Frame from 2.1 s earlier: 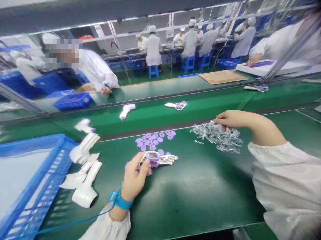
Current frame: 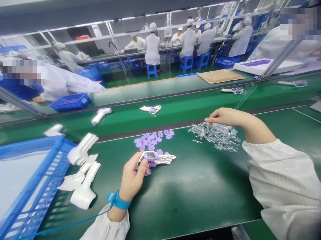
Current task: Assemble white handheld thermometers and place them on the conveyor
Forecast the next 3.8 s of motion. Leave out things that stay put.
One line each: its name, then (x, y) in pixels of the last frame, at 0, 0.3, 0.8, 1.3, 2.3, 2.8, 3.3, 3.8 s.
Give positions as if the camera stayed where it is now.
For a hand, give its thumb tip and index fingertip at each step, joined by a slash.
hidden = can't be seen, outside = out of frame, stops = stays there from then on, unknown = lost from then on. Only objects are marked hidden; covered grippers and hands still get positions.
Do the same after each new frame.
white and purple thermometer body: (153, 158) (153, 158) (154, 158) (83, 218) (134, 188) outside (202, 169) (191, 129)
white thermometer shell half: (85, 189) (85, 189) (85, 189) (81, 189) (136, 222) outside (243, 193) (202, 125)
left hand: (146, 157)/(150, 156) (146, 157)/(150, 156) (144, 154)/(151, 156) (50, 228)/(82, 214) (107, 202)/(137, 170) unknown
right hand: (205, 120)/(211, 124) (205, 117)/(212, 123) (183, 123)/(190, 130) (97, 175)/(86, 174) (162, 188)/(152, 174) (184, 219)/(171, 214) (225, 175)/(212, 165) (199, 128)/(194, 122)

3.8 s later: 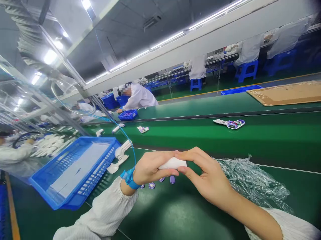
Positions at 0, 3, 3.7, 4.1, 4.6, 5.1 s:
white and purple thermometer body: (173, 164) (160, 189) (158, 187) (162, 177) (163, 184) (165, 192)
white thermometer shell half: (173, 165) (153, 190) (154, 189) (157, 178) (159, 186) (159, 193)
purple battery cover: hidden hidden (179, 184) (180, 185) (180, 179) (160, 186)
left hand: (179, 175)/(182, 156) (151, 181)/(166, 181) (162, 191)/(167, 183) (164, 178)/(170, 164) (168, 194)/(170, 184) (171, 200)/(174, 183)
right hand: (179, 165)/(175, 159) (158, 194)/(152, 177) (175, 186)/(176, 184) (180, 186)/(180, 185) (178, 178)/(180, 183) (157, 185)/(161, 186)

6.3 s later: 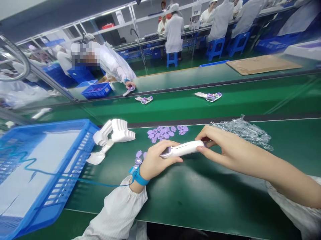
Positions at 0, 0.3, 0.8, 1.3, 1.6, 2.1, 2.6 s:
white and purple thermometer body: (182, 149) (181, 152) (177, 144) (190, 152) (188, 156) (177, 174) (170, 181)
white thermometer shell half: (183, 152) (183, 154) (177, 146) (190, 151) (188, 155) (179, 173) (172, 179)
purple battery cover: (206, 143) (209, 148) (213, 158) (218, 170) (214, 174) (202, 204) (186, 217)
left hand: (184, 160)/(180, 147) (183, 159)/(182, 149) (178, 152)/(172, 135) (171, 152)/(178, 148) (171, 152)/(177, 147) (146, 143)/(166, 155) (150, 140)/(158, 159)
right hand: (194, 149)/(195, 148) (185, 155)/(183, 154) (185, 143)/(181, 142) (183, 149)/(187, 161) (182, 150)/(183, 162) (171, 162)/(174, 180) (163, 168)/(166, 190)

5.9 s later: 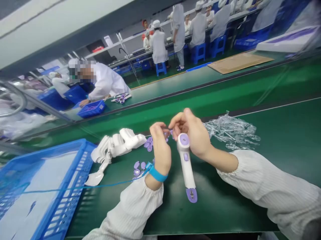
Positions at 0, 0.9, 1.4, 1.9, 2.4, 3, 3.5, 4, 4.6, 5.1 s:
white and purple thermometer body: hidden (144, 116) (103, 124) stops
white thermometer shell half: hidden (144, 116) (103, 123) stops
purple battery cover: hidden (151, 119) (112, 125) stops
pile of purple battery covers: (152, 142) (152, 142) (152, 142) (148, 148) (149, 154) (149, 155) (157, 151) (163, 153) (159, 149) (159, 148)
right hand: (189, 103)/(172, 128) (173, 118)/(180, 125) (167, 145)/(164, 142) (153, 146)/(150, 136) (151, 149)/(150, 141) (151, 146)/(149, 143) (171, 150)/(166, 138) (175, 168)/(165, 138) (166, 156)/(161, 144) (167, 148)/(172, 151)

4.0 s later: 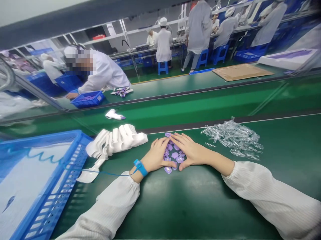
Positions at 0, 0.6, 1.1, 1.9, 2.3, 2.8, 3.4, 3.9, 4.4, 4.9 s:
pile of purple battery covers: (173, 153) (169, 152) (167, 150) (153, 147) (155, 148) (159, 152) (175, 157) (172, 160) (173, 154) (171, 150)
left hand: (177, 169)/(172, 137) (173, 158)/(172, 147) (169, 151)/(167, 153) (153, 132)/(152, 143) (153, 137)/(159, 139) (158, 135)/(159, 144) (169, 157)/(170, 151) (166, 189)/(167, 150) (176, 162)/(175, 150) (169, 149)/(170, 150)
right hand: (178, 170)/(169, 137) (170, 156)/(164, 143) (171, 148)/(175, 151) (183, 124)/(184, 129) (182, 126)/(182, 130) (174, 137)/(179, 144) (180, 143)/(175, 141) (184, 186)/(174, 149) (174, 160)/(171, 150) (172, 149)/(172, 149)

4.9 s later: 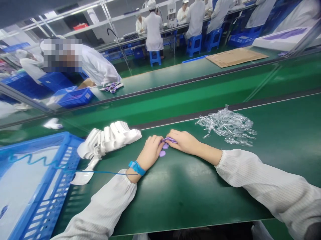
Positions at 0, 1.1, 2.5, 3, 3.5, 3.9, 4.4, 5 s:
pile of purple battery covers: (166, 143) (164, 158) (151, 156) (148, 148) (162, 146) (163, 154) (164, 151) (167, 150)
purple battery cover: hidden hidden (192, 202) (192, 202) (192, 202) (192, 202) (181, 164) (172, 156)
left hand: (164, 143)/(165, 144) (161, 142)/(171, 150) (154, 140)/(153, 145) (146, 134)/(150, 134) (150, 132)/(157, 131) (163, 148)/(165, 138) (161, 177)/(160, 139) (169, 154)/(168, 140)
right hand: (166, 142)/(167, 142) (170, 138)/(170, 138) (168, 181)/(170, 169) (159, 165)/(153, 159) (170, 135)/(169, 131) (169, 157)/(162, 143) (177, 177)/(171, 142) (167, 163)/(159, 140)

